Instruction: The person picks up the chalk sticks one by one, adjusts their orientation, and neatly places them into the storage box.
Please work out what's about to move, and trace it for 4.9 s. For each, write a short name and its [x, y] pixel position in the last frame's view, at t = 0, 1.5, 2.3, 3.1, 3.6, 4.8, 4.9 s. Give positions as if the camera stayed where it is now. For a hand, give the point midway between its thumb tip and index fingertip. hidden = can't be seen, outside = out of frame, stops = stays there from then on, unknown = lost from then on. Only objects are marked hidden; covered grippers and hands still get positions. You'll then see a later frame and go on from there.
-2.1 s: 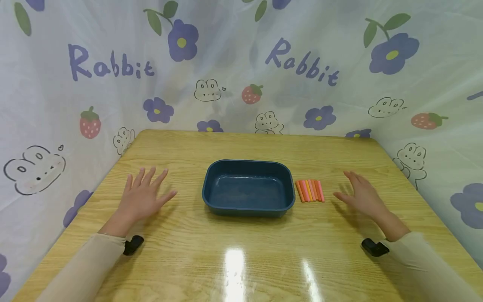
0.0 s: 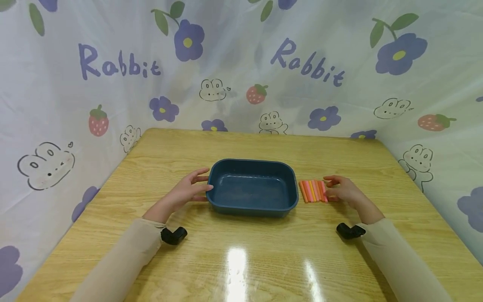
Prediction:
pink chalk stick: [325, 191] [312, 175] [292, 166] [263, 162] [244, 163] [221, 180] [221, 182]
right hand: [317, 186] [308, 170] [288, 162] [256, 159] [236, 162] [213, 183] [213, 184]

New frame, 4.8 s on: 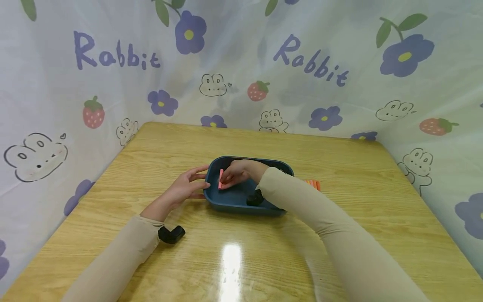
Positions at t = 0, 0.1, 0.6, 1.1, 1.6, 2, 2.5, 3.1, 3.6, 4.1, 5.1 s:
pink chalk stick: [220, 179] [221, 180] [227, 186] stops
red-orange chalk stick: [318, 185] [318, 185] [318, 185] [318, 185] [318, 185] [318, 185] [318, 185] [318, 185] [318, 185] [318, 185] [320, 198]
right hand: [211, 180] [211, 182] [211, 178] [216, 169] [238, 173] [257, 174] [276, 175] [298, 178] [308, 179] [314, 182] [310, 188]

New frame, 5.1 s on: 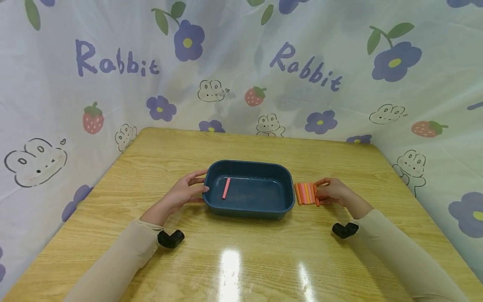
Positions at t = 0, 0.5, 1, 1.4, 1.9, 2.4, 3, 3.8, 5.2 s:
red-orange chalk stick: [316, 195] [316, 193] [309, 185] [302, 181] [290, 174] [278, 166] [264, 165] [247, 165] [231, 174]
right hand: [308, 190] [309, 186] [305, 178] [297, 174] [285, 167] [273, 160] [259, 158] [239, 161] [222, 172]

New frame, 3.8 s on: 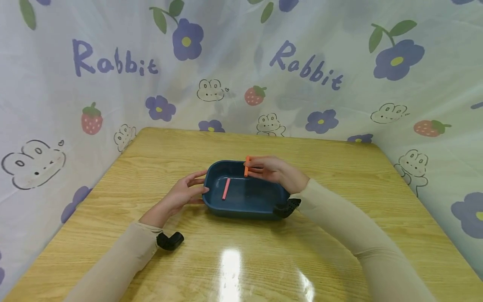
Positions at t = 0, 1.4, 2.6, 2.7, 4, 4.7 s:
red-orange chalk stick: [247, 166] [231, 174] [230, 187] stops
right hand: [239, 161] [222, 172] [222, 187] [222, 186] [250, 171] [278, 171]

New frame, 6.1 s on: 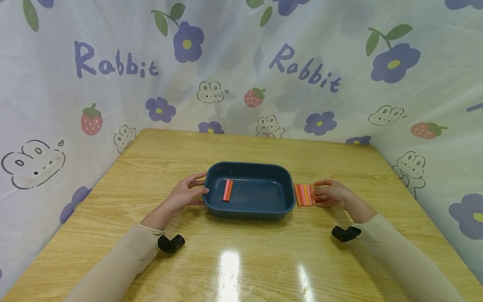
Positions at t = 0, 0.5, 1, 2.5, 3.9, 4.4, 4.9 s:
orange chalk stick: [312, 195] [312, 195] [315, 191] [282, 165] [245, 171] [237, 179] [235, 187]
right hand: [307, 188] [305, 191] [309, 186] [277, 160] [237, 171] [229, 181] [227, 187]

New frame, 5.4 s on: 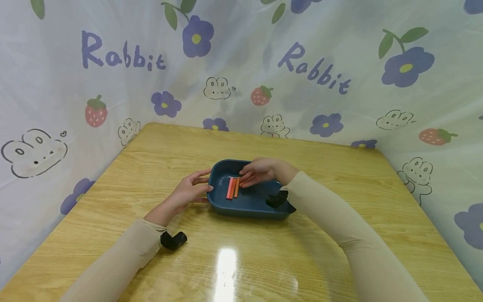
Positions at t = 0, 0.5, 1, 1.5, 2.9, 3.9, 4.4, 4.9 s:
right hand: [231, 174] [243, 166] [263, 170] [279, 171] [306, 177] [307, 189] [305, 195] [309, 188]

